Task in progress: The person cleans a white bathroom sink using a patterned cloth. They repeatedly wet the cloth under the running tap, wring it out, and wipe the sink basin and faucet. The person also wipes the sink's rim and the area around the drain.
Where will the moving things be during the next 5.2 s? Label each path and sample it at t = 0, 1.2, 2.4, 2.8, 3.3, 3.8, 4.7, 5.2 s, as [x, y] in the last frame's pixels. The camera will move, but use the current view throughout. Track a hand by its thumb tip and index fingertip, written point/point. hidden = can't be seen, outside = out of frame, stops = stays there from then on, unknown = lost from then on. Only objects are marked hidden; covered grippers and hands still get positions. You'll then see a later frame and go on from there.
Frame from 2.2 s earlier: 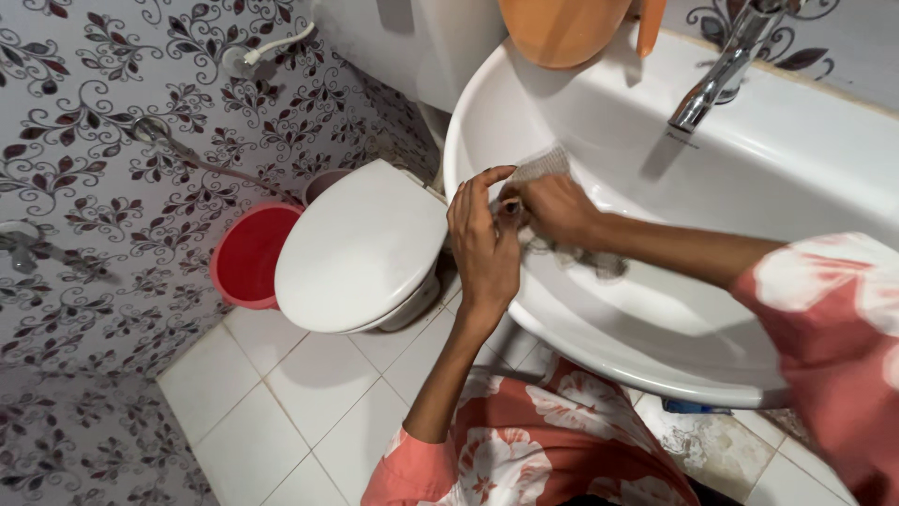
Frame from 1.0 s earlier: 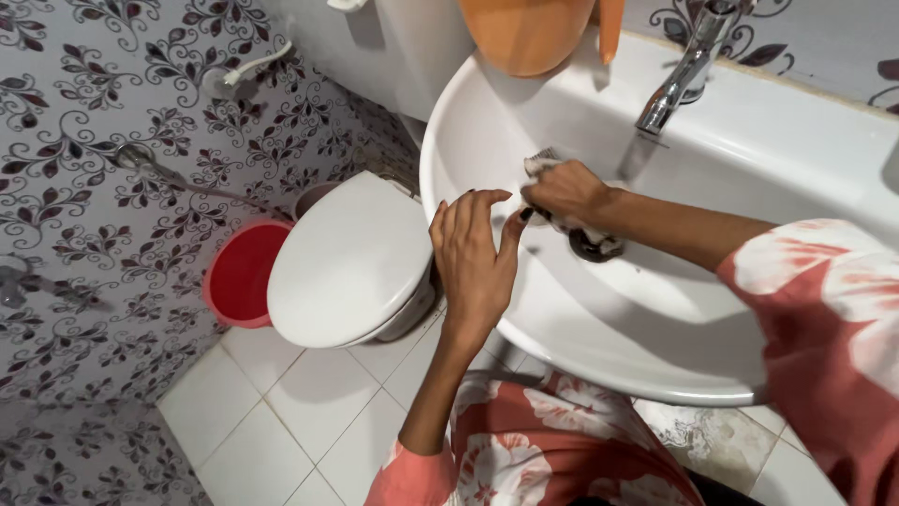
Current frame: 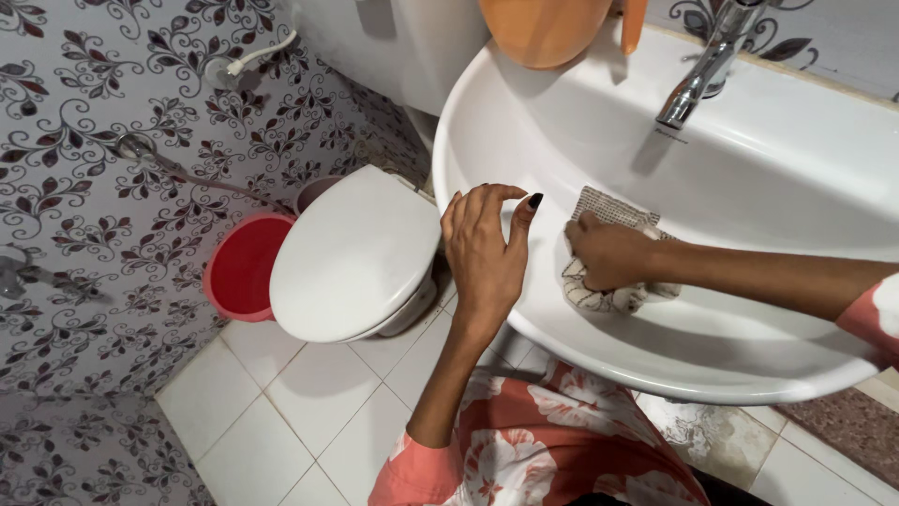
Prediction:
beige patterned cloth: [612, 253] [602, 250] [733, 266] [524, 200] [572, 180] [760, 304] [520, 204] [587, 321]
left hand: [534, 197]/[519, 199] [539, 201]/[522, 197] [534, 200]/[522, 199] [524, 203]/[510, 183] [532, 197]/[515, 192] [528, 198]/[514, 197] [515, 194]/[498, 167] [532, 226]/[533, 202]
right hand: [596, 278]/[571, 233] [596, 268]/[571, 209] [682, 296]/[651, 277] [531, 252]/[513, 245] [577, 218]/[552, 206] [715, 319]/[690, 300] [497, 150]/[504, 129] [601, 340]/[556, 319]

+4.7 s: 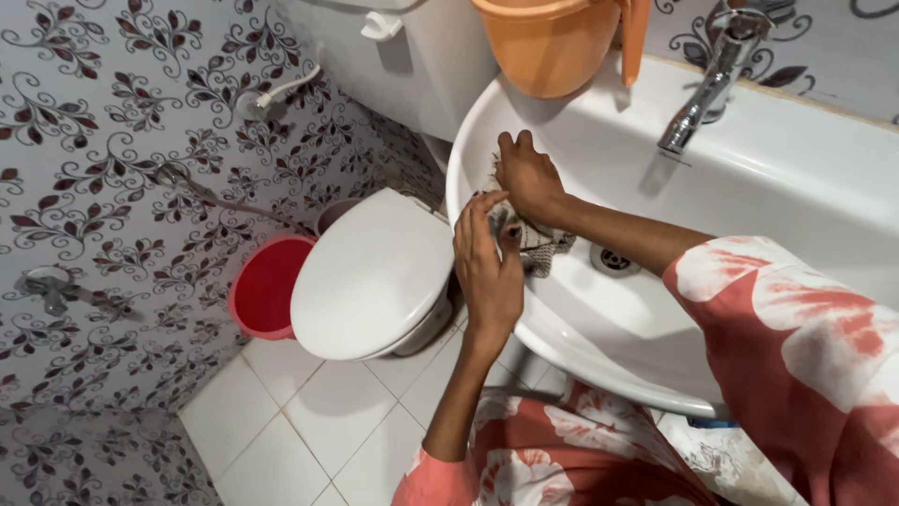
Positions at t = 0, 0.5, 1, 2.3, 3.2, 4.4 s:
beige patterned cloth: [527, 228] [589, 342] [546, 255] [581, 297] [552, 200] [626, 298]
left hand: [517, 221]/[502, 196] [534, 251]/[535, 228] [515, 241]/[516, 230] [553, 266]/[541, 238] [536, 192]/[553, 172] [597, 286]/[601, 275]
right hand: [503, 176]/[511, 156] [603, 360]/[560, 339] [516, 267]/[493, 246] [576, 299]/[559, 253] [633, 293]/[631, 270] [628, 241]/[597, 210]

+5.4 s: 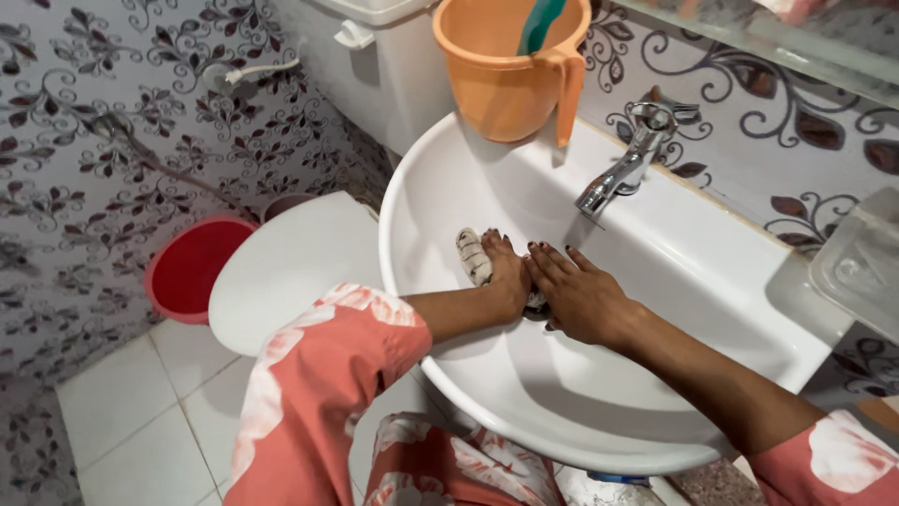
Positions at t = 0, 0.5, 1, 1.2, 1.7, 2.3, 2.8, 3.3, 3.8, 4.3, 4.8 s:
beige patterned cloth: [492, 267] [485, 296] [482, 223] [478, 225] [483, 331] [473, 255] [524, 371] [460, 253] [496, 322] [472, 262] [543, 356]
left hand: [510, 296]/[511, 253] [459, 325]/[463, 294] [476, 278]/[500, 214] [480, 284]/[480, 236] [474, 351]/[470, 323] [476, 289]/[468, 260] [494, 387]/[485, 367] [458, 272]/[456, 242] [466, 346]/[468, 317] [457, 285]/[455, 276] [506, 367]/[507, 355]
right hand: [552, 322]/[531, 256] [548, 339]/[519, 259] [553, 324]/[530, 256] [559, 318]/[533, 251] [556, 329]/[515, 277] [550, 319]/[521, 257] [545, 329]/[517, 269] [512, 288]/[499, 218] [528, 317]/[511, 248] [525, 309]/[512, 235] [545, 291]/[509, 242]

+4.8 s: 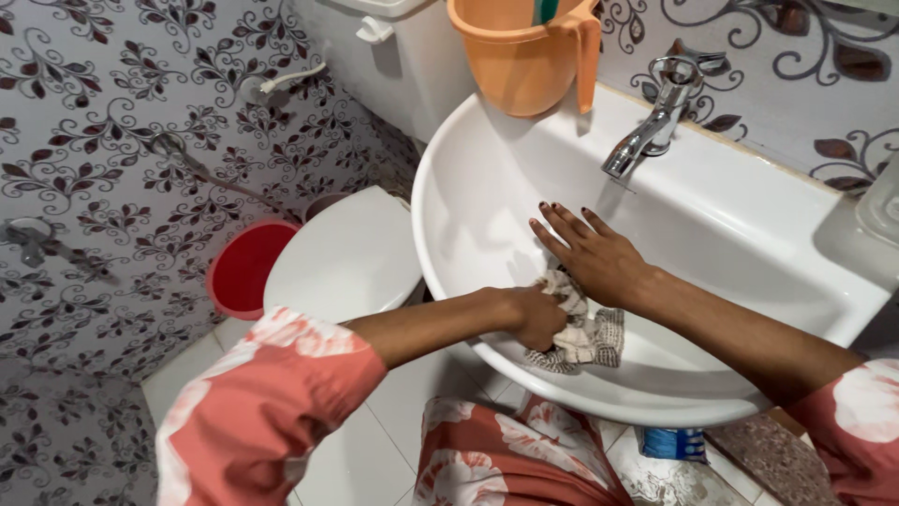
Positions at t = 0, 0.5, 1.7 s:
beige patterned cloth: [576, 329] [501, 254] [504, 261]
left hand: [539, 342]/[540, 331] [496, 282]/[495, 233] [488, 287]/[487, 251]

